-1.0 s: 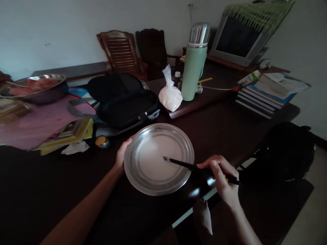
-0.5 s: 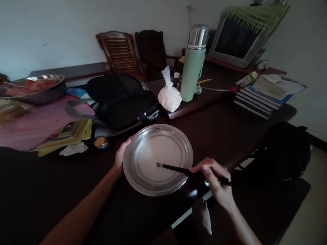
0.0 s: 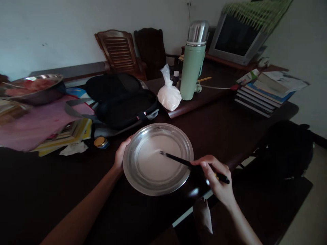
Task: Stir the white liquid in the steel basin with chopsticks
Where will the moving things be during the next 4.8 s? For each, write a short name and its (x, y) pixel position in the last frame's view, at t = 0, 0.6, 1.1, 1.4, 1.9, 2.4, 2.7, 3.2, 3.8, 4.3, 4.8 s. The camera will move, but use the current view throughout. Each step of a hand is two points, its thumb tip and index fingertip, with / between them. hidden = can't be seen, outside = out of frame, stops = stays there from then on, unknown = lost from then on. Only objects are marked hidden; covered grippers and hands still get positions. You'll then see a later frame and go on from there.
pair of black chopsticks: (194, 166) (192, 171) (197, 168) (194, 167) (198, 172) (189, 170) (193, 173) (192, 167) (190, 171) (195, 167) (200, 171)

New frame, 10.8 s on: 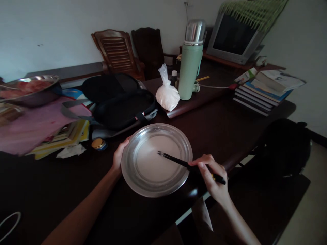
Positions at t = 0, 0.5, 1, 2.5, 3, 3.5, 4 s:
pair of black chopsticks: (191, 167) (193, 173) (187, 167) (188, 167) (194, 171) (186, 171) (190, 165)

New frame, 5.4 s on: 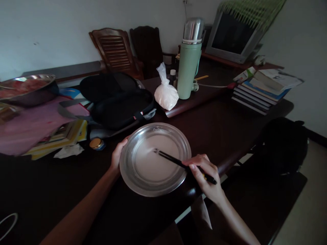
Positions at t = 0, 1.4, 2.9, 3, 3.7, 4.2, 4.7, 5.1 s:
pair of black chopsticks: (184, 165) (185, 171) (185, 169) (192, 167) (191, 167) (196, 174) (186, 170) (188, 166)
right hand: (194, 167)/(187, 169) (197, 167)/(189, 171) (198, 167)/(190, 171) (200, 165)/(192, 168) (199, 168)/(191, 170) (202, 166)/(193, 171) (198, 169)/(190, 173) (198, 168)/(190, 170)

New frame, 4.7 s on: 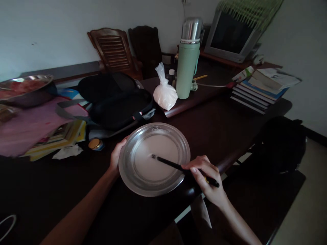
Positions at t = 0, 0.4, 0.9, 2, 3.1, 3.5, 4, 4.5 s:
pair of black chopsticks: (185, 169) (187, 166) (196, 171) (197, 170) (198, 171) (196, 173) (185, 168) (192, 165)
right hand: (197, 168)/(189, 172) (197, 167)/(189, 170) (200, 165)/(192, 168) (201, 163)/(193, 167) (204, 163)/(196, 168) (203, 164)/(195, 168) (196, 166)/(189, 170) (199, 164)/(191, 166)

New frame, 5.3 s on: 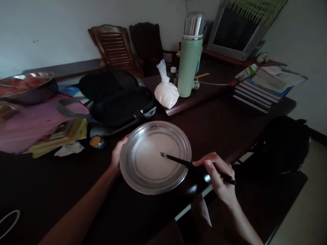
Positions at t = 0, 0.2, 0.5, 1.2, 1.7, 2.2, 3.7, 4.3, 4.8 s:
pair of black chopsticks: (196, 167) (185, 169) (191, 172) (195, 173) (185, 167) (197, 168) (198, 171) (186, 167) (196, 167)
right hand: (202, 163)/(193, 166) (196, 166)/(188, 170) (199, 166)/(190, 171) (202, 165)/(193, 169) (197, 167)/(189, 170) (203, 163)/(194, 167) (203, 163)/(195, 168) (196, 167)/(189, 170) (201, 163)/(193, 166)

